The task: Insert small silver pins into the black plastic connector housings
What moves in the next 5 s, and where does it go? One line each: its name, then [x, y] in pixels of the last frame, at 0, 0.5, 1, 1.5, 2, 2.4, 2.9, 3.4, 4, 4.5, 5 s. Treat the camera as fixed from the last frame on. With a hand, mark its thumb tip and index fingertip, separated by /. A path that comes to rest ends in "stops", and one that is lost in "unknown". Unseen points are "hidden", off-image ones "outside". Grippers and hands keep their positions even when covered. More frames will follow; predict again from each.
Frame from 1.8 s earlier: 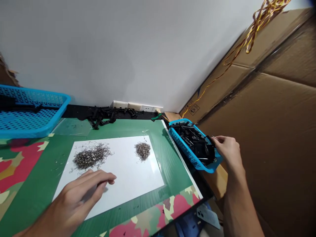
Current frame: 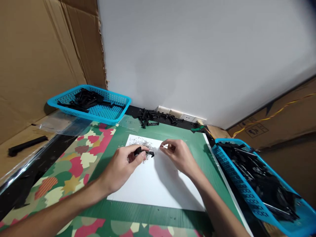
black plastic connector housing: [144, 152] [145, 149] [149, 155] [153, 163] [147, 163] [150, 151] [151, 146] [156, 148] [157, 149] [159, 152] [161, 157]
thin silver pin: hidden [159, 152] [159, 157] [159, 165] [160, 174] [168, 174] [179, 173] [174, 180] [174, 176] [174, 182] [170, 182]
left hand: [146, 151]/[149, 149] [144, 147]/[147, 144] [147, 150]/[149, 147] [150, 156]/[153, 156] [149, 160]/[153, 153] [148, 149]/[154, 149] [148, 149]/[157, 144] [149, 156]/[154, 144] [151, 157]/[152, 149] [150, 154]/[155, 155] [152, 158]/[154, 149]
right hand: [161, 147]/[160, 148] [160, 152]/[158, 154] [158, 156]/[160, 157] [153, 157]/[155, 158] [156, 159]/[152, 154] [163, 154]/[160, 153] [161, 156]/[159, 155] [158, 160]/[154, 158] [156, 160]/[153, 161] [160, 162]/[155, 161] [161, 160]/[156, 162]

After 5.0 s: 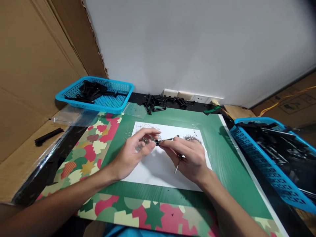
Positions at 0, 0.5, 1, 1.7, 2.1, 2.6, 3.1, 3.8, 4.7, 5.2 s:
black plastic connector housing: [164, 141] [162, 142] [155, 144] [166, 149] [167, 150] [162, 152] [162, 152] [161, 153] [168, 152] [293, 164]
thin silver pin: [177, 167] [175, 168] [179, 166] [170, 141] [172, 131] [167, 136] [167, 135] [163, 141] [170, 152] hidden
left hand: [156, 143]/[159, 134] [154, 145]/[155, 140] [154, 146]/[156, 142] [159, 156]/[162, 152] [160, 156]/[162, 152] [159, 155]/[159, 156] [159, 156]/[160, 157] [160, 157]/[157, 161] [160, 159]/[166, 151] unknown
right hand: [167, 145]/[161, 146] [166, 146]/[159, 147] [164, 148]/[157, 148] [178, 136]/[166, 137] [168, 139]/[169, 139] [161, 142]/[163, 146] [161, 142]/[163, 147] [161, 144]/[166, 155] [179, 155]/[171, 151] [308, 176]/[297, 171]

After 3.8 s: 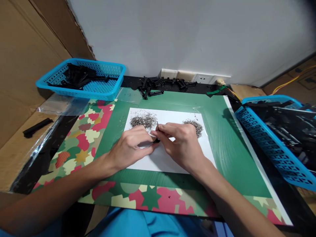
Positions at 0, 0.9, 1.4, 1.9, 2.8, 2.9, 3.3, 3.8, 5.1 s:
black plastic connector housing: [157, 140] [163, 138] [313, 145] outside hidden hidden hidden hidden hidden
black plastic connector housing: [156, 93] [156, 93] [156, 93] [156, 93] [160, 91] [162, 94] [152, 133] [159, 139] [146, 115]
thin silver pin: [157, 126] [165, 138] hidden hidden hidden hidden hidden hidden hidden
left hand: [155, 144]/[153, 147] [155, 146]/[160, 137] unknown
right hand: [156, 130]/[161, 142] [176, 141]/[166, 137] outside/[315, 153] outside [159, 94]/[161, 91] [164, 94]/[165, 94] [163, 129]/[164, 132] [163, 123]/[160, 126] [162, 123]/[163, 127]

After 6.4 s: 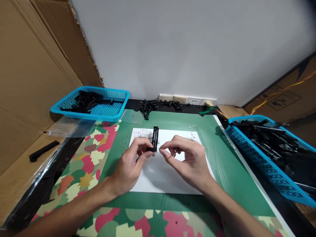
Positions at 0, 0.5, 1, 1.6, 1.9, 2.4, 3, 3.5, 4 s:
black plastic connector housing: [155, 139] [156, 140] [156, 142] [159, 144] [159, 145] [161, 147] [159, 144] [161, 159] [161, 157]
thin silver pin: [174, 154] [175, 164] [169, 163] [167, 157] [168, 158] [171, 165] [172, 161] [171, 160] [166, 159]
left hand: [150, 151]/[150, 146] [148, 152]/[150, 150] [146, 153]/[150, 152] [150, 156]/[152, 155] [149, 157]/[153, 154] [149, 158]/[153, 156] [153, 156]/[150, 157] [162, 161]/[157, 157] [159, 160]/[160, 155]
right hand: [163, 150]/[162, 152] [165, 152]/[162, 153] [164, 153]/[158, 156] [166, 155]/[159, 157] [167, 156]/[159, 159] [167, 161]/[164, 168] [167, 158]/[161, 155] [171, 157]/[169, 161] [169, 155]/[163, 158]

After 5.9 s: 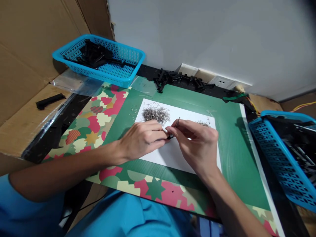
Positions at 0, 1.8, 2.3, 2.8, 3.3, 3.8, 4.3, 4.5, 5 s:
black plastic connector housing: [170, 136] outside hidden hidden hidden hidden hidden hidden hidden
black plastic connector housing: hidden hidden [162, 82] [160, 77] [178, 117] [161, 104] [150, 88] [149, 90] [152, 95]
right hand: [173, 126]/[172, 133] outside [212, 97]/[208, 96] [171, 87]/[167, 92] [183, 109]/[184, 112] [170, 128]/[167, 128] [165, 131]/[162, 130] [165, 131]/[160, 128] [171, 128]/[169, 131]

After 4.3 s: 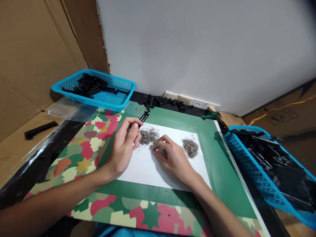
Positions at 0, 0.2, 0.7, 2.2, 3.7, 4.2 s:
black plastic connector housing: [143, 119] [142, 121] [144, 123] [162, 135] [162, 139] [163, 140]
thin silver pin: hidden hidden [159, 147] [170, 148] [171, 162] [171, 167]
left hand: [138, 123]/[141, 126] [142, 126]/[142, 126] [144, 127]/[145, 129] [158, 146]/[153, 134] [161, 154]/[150, 151] [161, 154]/[150, 151]
right hand: [157, 150]/[154, 150] [157, 150]/[153, 148] [161, 147]/[160, 151] [170, 148]/[167, 149] [168, 152]/[162, 152] [170, 154]/[163, 155]

